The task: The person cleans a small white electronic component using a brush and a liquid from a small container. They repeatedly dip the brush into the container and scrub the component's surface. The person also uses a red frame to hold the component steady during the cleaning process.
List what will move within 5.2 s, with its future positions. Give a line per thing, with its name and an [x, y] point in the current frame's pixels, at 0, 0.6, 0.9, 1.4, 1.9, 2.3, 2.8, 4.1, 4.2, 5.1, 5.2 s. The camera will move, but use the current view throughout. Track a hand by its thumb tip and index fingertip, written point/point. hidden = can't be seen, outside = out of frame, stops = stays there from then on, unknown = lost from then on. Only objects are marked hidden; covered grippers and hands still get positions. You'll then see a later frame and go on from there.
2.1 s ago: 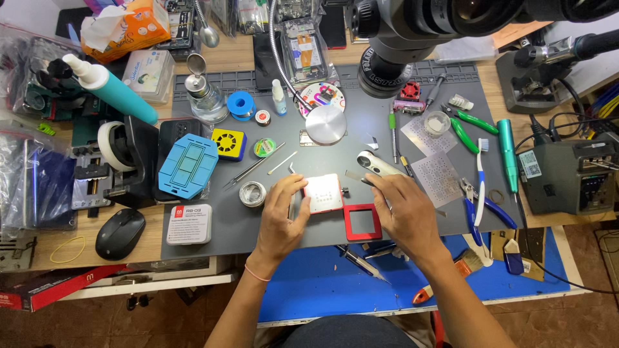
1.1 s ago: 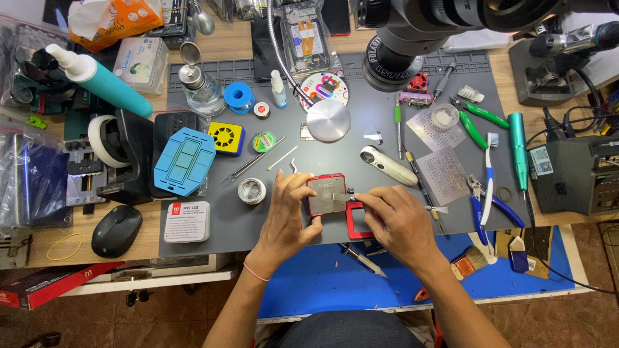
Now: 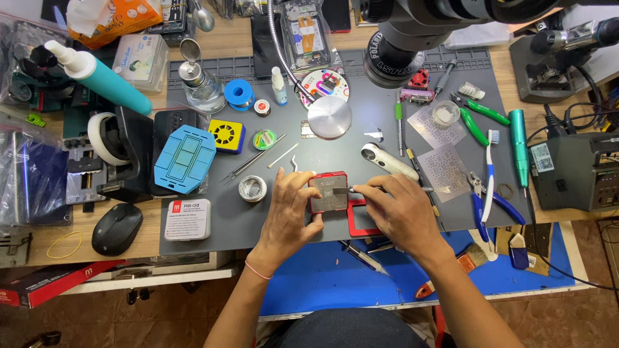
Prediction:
flat metal scraper: [383, 190] [388, 186] [383, 190] [390, 202] stops
left hand: [317, 213]/[320, 198] [318, 213]/[320, 198] [317, 212]/[316, 195] [321, 213]/[314, 194] [316, 205]/[313, 192] [311, 195]/[311, 193] [313, 196]/[313, 188] stops
right hand: [368, 196]/[359, 190] [369, 194]/[358, 188] [369, 195]/[359, 191] [367, 204]/[354, 197] [365, 205]/[352, 198] stops

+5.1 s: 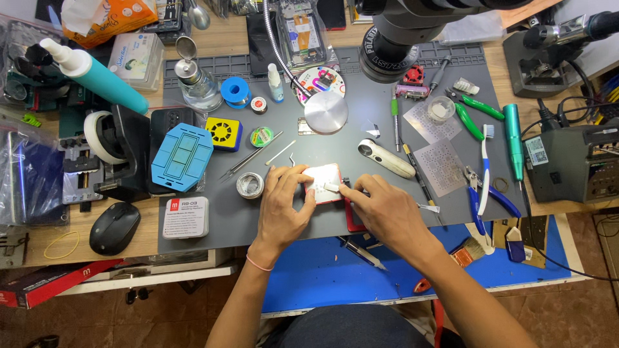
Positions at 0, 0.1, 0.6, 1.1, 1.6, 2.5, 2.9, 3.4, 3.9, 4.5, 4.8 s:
flat metal scraper: [382, 198] [385, 199] [380, 201] [378, 206] [377, 208] [376, 204] [378, 202] [386, 195] [383, 185] [379, 166] [378, 165]
right hand: [357, 202]/[347, 194] [360, 203]/[348, 196] [356, 204]/[344, 196] [351, 206]/[342, 200] [350, 206]/[341, 200] [350, 204]/[339, 197] [352, 204]/[340, 195] [359, 189]/[352, 184] [359, 185]/[344, 185] [355, 176]/[342, 179] [354, 175]/[344, 180]

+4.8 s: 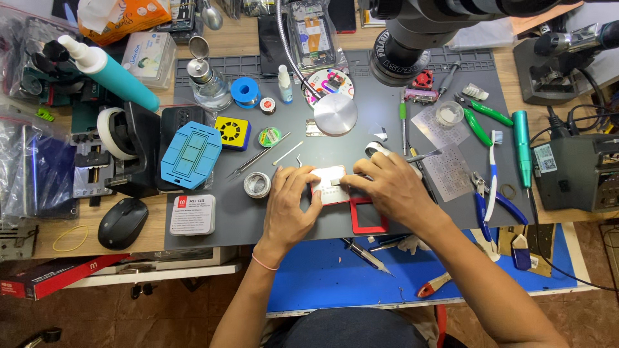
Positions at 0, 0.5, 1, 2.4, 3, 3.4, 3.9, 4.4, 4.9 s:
flat metal scraper: [386, 167] [388, 166] [382, 168] [388, 175] [387, 177] stops
right hand: [362, 177]/[351, 181] [365, 177]/[354, 182] [359, 180]/[346, 183] [362, 184]/[350, 187] [359, 186]/[350, 189] [361, 187]/[350, 188] [357, 188]/[349, 190] stops

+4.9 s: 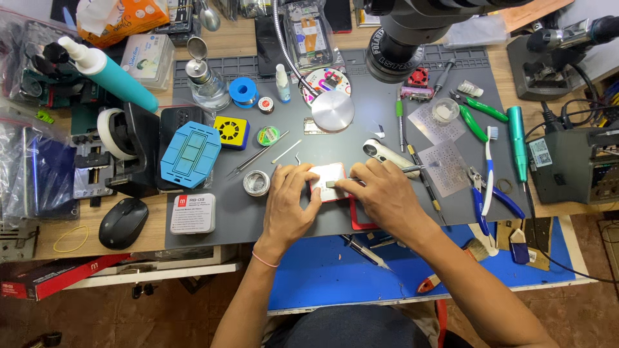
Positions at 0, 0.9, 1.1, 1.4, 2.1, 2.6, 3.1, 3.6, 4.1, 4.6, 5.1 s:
flat metal scraper: [381, 175] [382, 208] [381, 210] [379, 210] [378, 210] [379, 208] [377, 205] [389, 209] [387, 208] stops
right hand: [354, 185]/[348, 188] [352, 204]/[332, 190] [352, 205]/[337, 193] [350, 203]/[336, 192] [349, 204]/[338, 194] [350, 200]/[338, 193] [348, 197]/[335, 189] [361, 207]/[343, 192] [358, 202]/[342, 193] [355, 201]/[342, 194] [354, 204]/[341, 196]

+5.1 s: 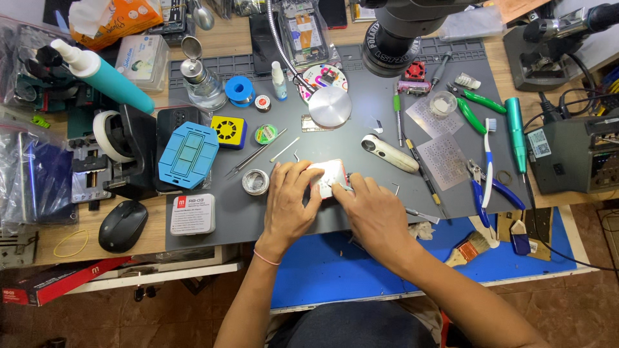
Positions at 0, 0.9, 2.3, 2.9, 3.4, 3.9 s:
flat metal scraper: [383, 201] [381, 199] [384, 167] [385, 156] [384, 156] [393, 162]
right hand: [354, 201]/[341, 193] [353, 196]/[338, 189] [357, 175]/[349, 180] [354, 171]/[348, 176] [353, 172]/[346, 176] [364, 159]/[351, 153]

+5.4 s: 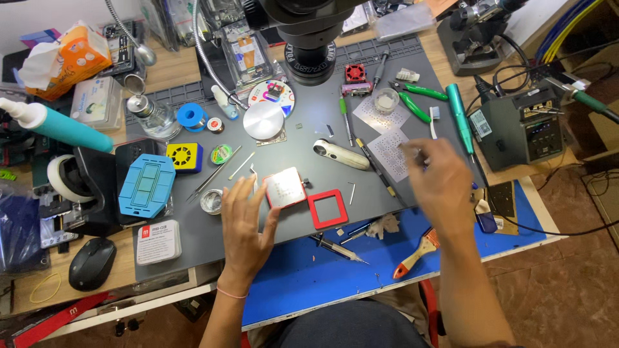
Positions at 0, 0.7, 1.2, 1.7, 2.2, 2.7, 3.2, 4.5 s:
flat metal scraper: [437, 171] [363, 188] [356, 178] [354, 194] [396, 165] [344, 184] [332, 168] [334, 164]
blue and white toothbrush: [437, 145] [331, 188] [323, 175] [323, 199] [378, 165] [389, 167] stops
left hand: [280, 209]/[266, 185] [285, 211]/[281, 205] [281, 212]/[279, 205] [280, 212]/[279, 205] [298, 212]/[280, 182] [264, 209]/[262, 229] [284, 208]/[281, 199] [288, 210]/[282, 199]
right hand: [410, 157]/[409, 148] [330, 196]/[330, 185] [322, 183]/[324, 176] [323, 204]/[323, 195] [373, 161]/[369, 146] [315, 189]/[304, 188] [305, 182]/[298, 186] [306, 180]/[301, 186]

